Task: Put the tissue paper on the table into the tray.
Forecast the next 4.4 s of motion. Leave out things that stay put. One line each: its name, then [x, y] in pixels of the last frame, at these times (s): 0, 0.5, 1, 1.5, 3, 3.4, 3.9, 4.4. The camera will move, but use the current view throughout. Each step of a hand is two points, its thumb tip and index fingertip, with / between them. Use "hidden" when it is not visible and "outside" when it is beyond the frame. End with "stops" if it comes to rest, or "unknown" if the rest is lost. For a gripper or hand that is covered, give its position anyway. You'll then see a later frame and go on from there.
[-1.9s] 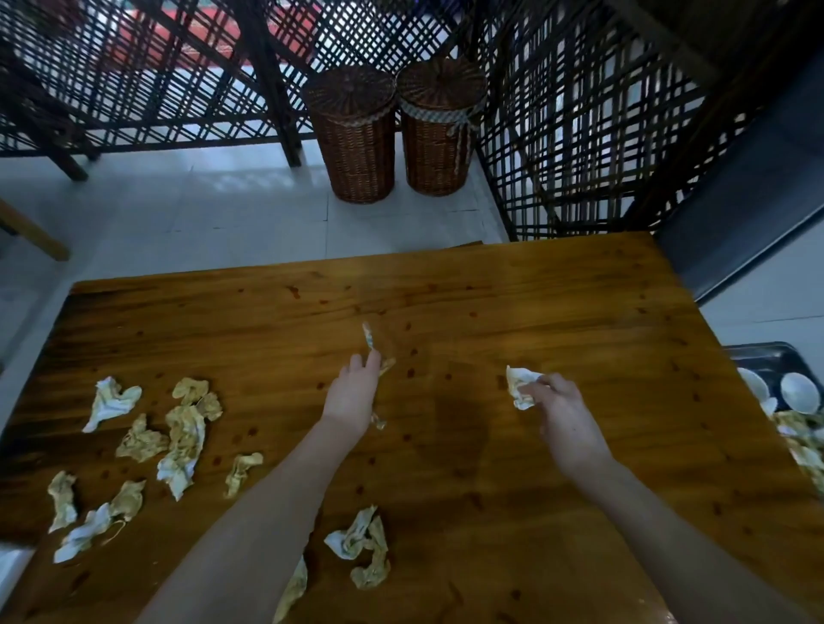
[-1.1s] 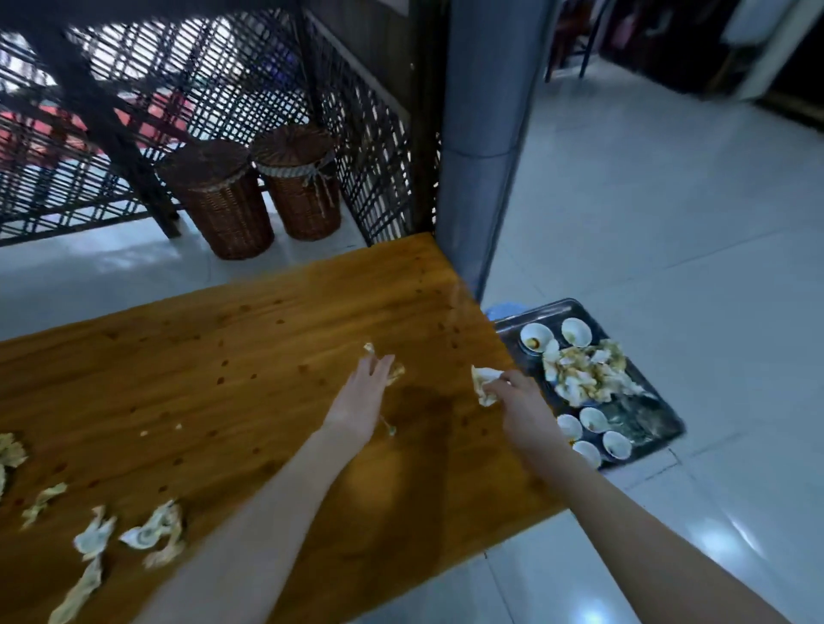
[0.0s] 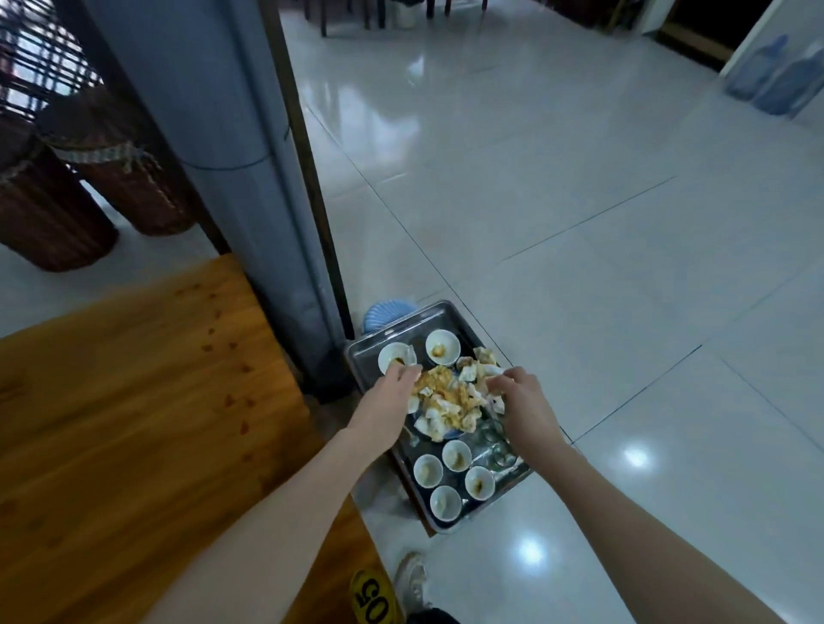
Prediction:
crumpled white tissue: [493, 383] [476, 369] [474, 356] [474, 356] hidden hidden hidden hidden
tissue scrap with thin plastic wrapper: [411, 372] [420, 356] [445, 333] hidden hidden hidden hidden hidden
left hand: [399, 399]/[418, 365] [400, 384]/[422, 345] [461, 367]/[453, 326] [439, 375]/[419, 336] outside outside outside outside
right hand: [514, 412]/[488, 386] [494, 379]/[479, 359] [509, 344]/[492, 333] [491, 334]/[470, 318] outside outside outside outside

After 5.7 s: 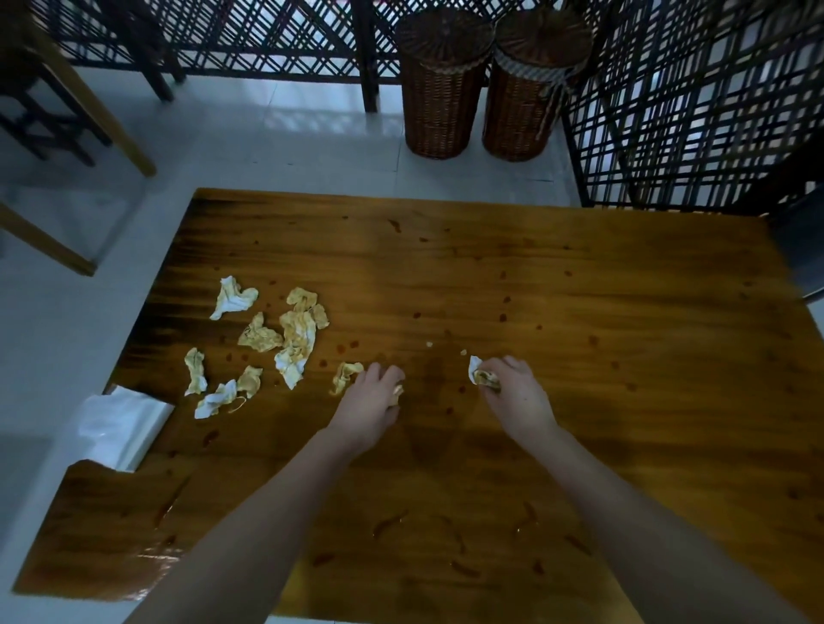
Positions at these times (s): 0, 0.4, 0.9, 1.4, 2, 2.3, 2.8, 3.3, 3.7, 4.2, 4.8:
curled white and yellow tissue: [483, 374] [467, 342] [464, 345] [474, 348] [518, 371] [549, 405] [723, 483] outside outside outside outside
long twisted stained tissue: [395, 391] [416, 351] [426, 340] [423, 329] [442, 371] [454, 399] [588, 434] outside outside outside outside
left hand: [395, 401]/[405, 371] [419, 351]/[426, 323] [427, 344]/[430, 335] [421, 337]/[429, 324] [440, 332]/[444, 334] [465, 369]/[470, 373] [613, 433]/[621, 419] outside outside outside outside
right hand: [487, 384]/[478, 366] [472, 350]/[464, 333] [462, 349]/[459, 336] [471, 347]/[467, 338] [514, 370]/[512, 361] [544, 408]/[543, 396] [717, 488]/[719, 474] outside outside outside outside

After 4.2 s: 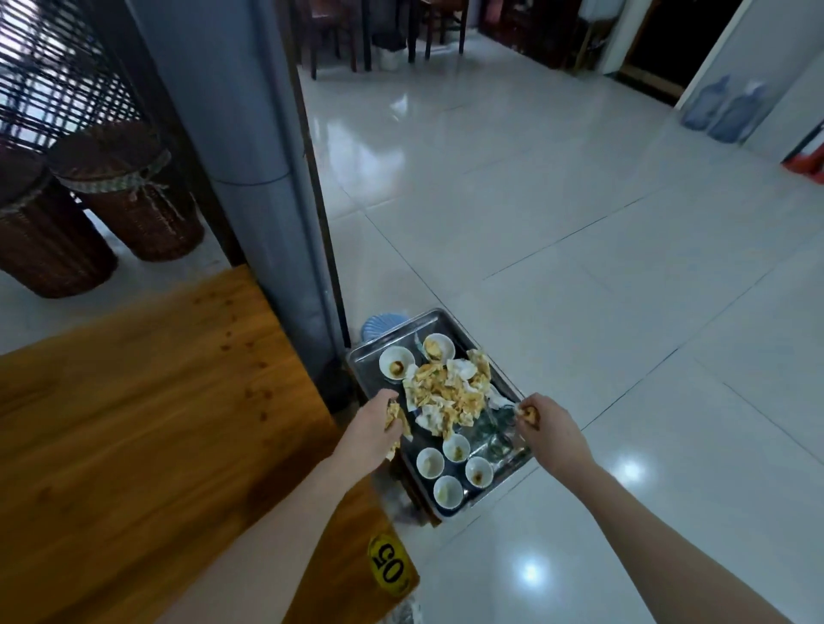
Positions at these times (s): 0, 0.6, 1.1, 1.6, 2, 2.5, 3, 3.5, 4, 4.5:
curled white and yellow tissue: [528, 414] [484, 353] [493, 333] hidden hidden hidden hidden hidden hidden hidden
long twisted stained tissue: [395, 425] [414, 374] [440, 347] hidden hidden hidden hidden hidden hidden hidden
left hand: [400, 414]/[398, 385] [419, 367]/[414, 350] [442, 343]/[426, 326] [427, 344]/[407, 327] [367, 399]/[345, 381] [228, 618]/[187, 594] outside outside outside outside
right hand: [516, 416]/[519, 411] [478, 365]/[478, 350] [497, 340]/[487, 325] [486, 327]/[473, 315] [439, 358]/[418, 343] [317, 502]/[279, 474] outside outside outside outside

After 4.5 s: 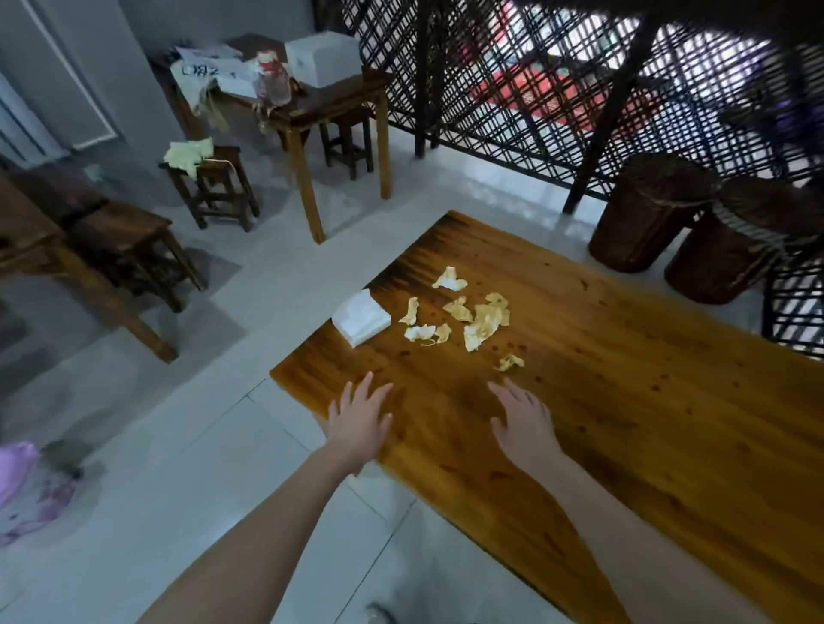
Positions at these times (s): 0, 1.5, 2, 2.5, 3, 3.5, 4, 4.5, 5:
small yellow tissue strip: [510, 363] [503, 341] hidden hidden hidden hidden hidden hidden hidden
large yellow and white tissue: [483, 327] [483, 327] [478, 325] [483, 324] [488, 319] [485, 316] [512, 318] [534, 327] [520, 315]
crumpled brown tissue: [458, 310] [458, 310] [458, 310] [458, 310] [458, 310] [458, 310] [469, 327] [504, 319] [476, 298]
left hand: [393, 408]/[389, 380] [436, 317]/[443, 305] [432, 309]/[438, 295] [433, 308]/[441, 296] [445, 306]/[454, 294] [449, 307]/[458, 294] [461, 317]/[479, 313] [492, 312]/[511, 304] [459, 297]/[482, 272]
right hand: [495, 415]/[491, 379] [501, 342]/[501, 332] [469, 334]/[484, 299] [484, 328]/[484, 311] [492, 326]/[491, 310] [487, 328]/[485, 310] [511, 329]/[513, 310] [530, 341]/[535, 320] [518, 324]/[521, 308]

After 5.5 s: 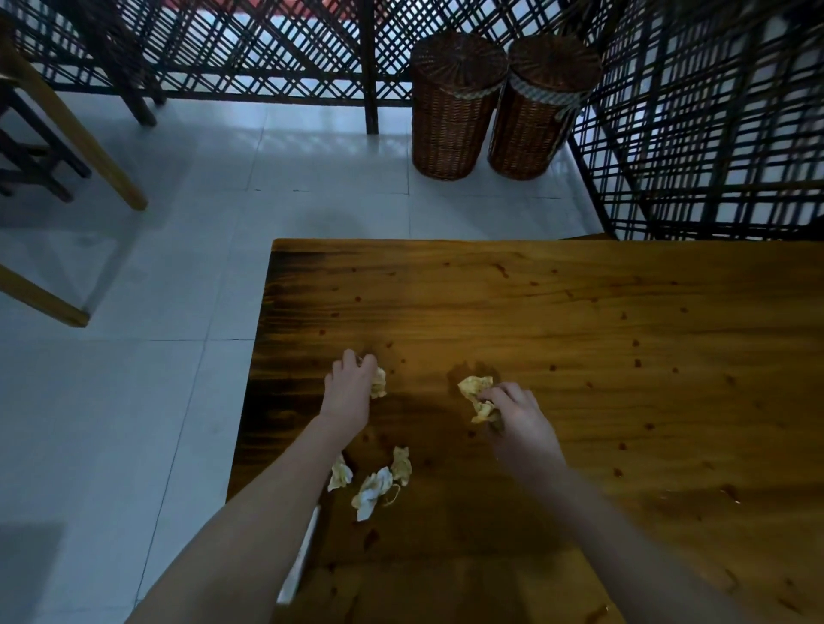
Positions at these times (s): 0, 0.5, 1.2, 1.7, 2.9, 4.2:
large yellow and white tissue: [479, 398] [555, 457] outside outside outside outside
crumpled brown tissue: [377, 383] [462, 440] outside outside outside outside
left hand: [356, 390]/[371, 357] [437, 443]/[467, 399] outside outside outside outside
right hand: [486, 422]/[477, 391] [562, 492]/[553, 446] outside outside outside outside

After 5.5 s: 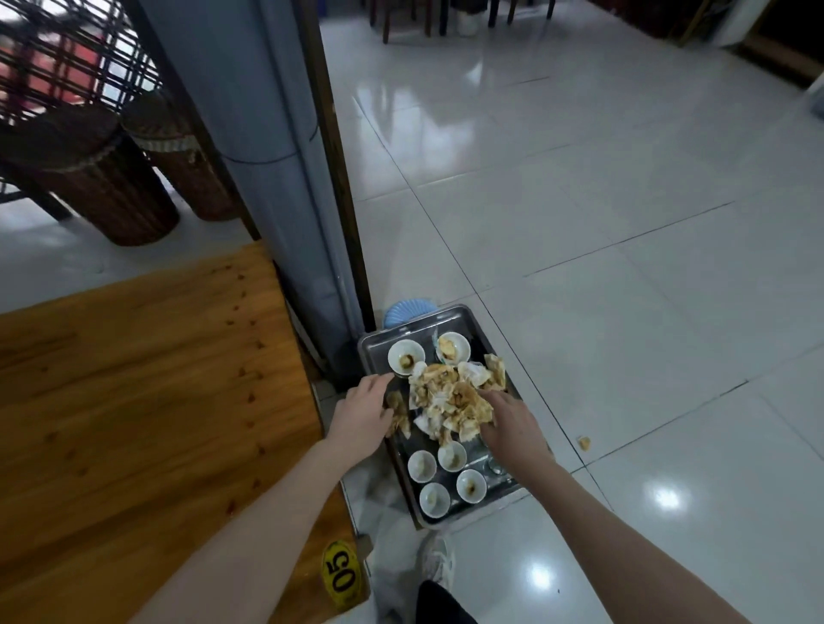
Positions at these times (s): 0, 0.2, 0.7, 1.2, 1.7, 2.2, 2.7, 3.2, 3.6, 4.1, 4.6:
tiny yellow tissue scrap: [583, 443] [583, 443] [583, 443] [583, 443] [583, 443] [583, 443] [583, 443] [580, 444] [577, 449] [598, 415] [608, 387]
left hand: [391, 403]/[390, 368] [396, 431]/[399, 398] [497, 470]/[494, 430] [646, 498]/[629, 456] [645, 417]/[636, 386] [604, 408]/[599, 386] [564, 426]/[563, 408] [546, 449]/[543, 431] [552, 448]/[550, 431] [579, 418]/[575, 398] [564, 404]/[552, 380]
right hand: [484, 423]/[477, 388] [496, 457]/[492, 424] [652, 504]/[638, 463] [802, 518]/[773, 478] [753, 433]/[734, 407] [663, 426]/[652, 407] [612, 449]/[602, 433] [591, 453]/[581, 441] [588, 455]/[580, 446] [601, 420]/[597, 410] [616, 390]/[604, 379]

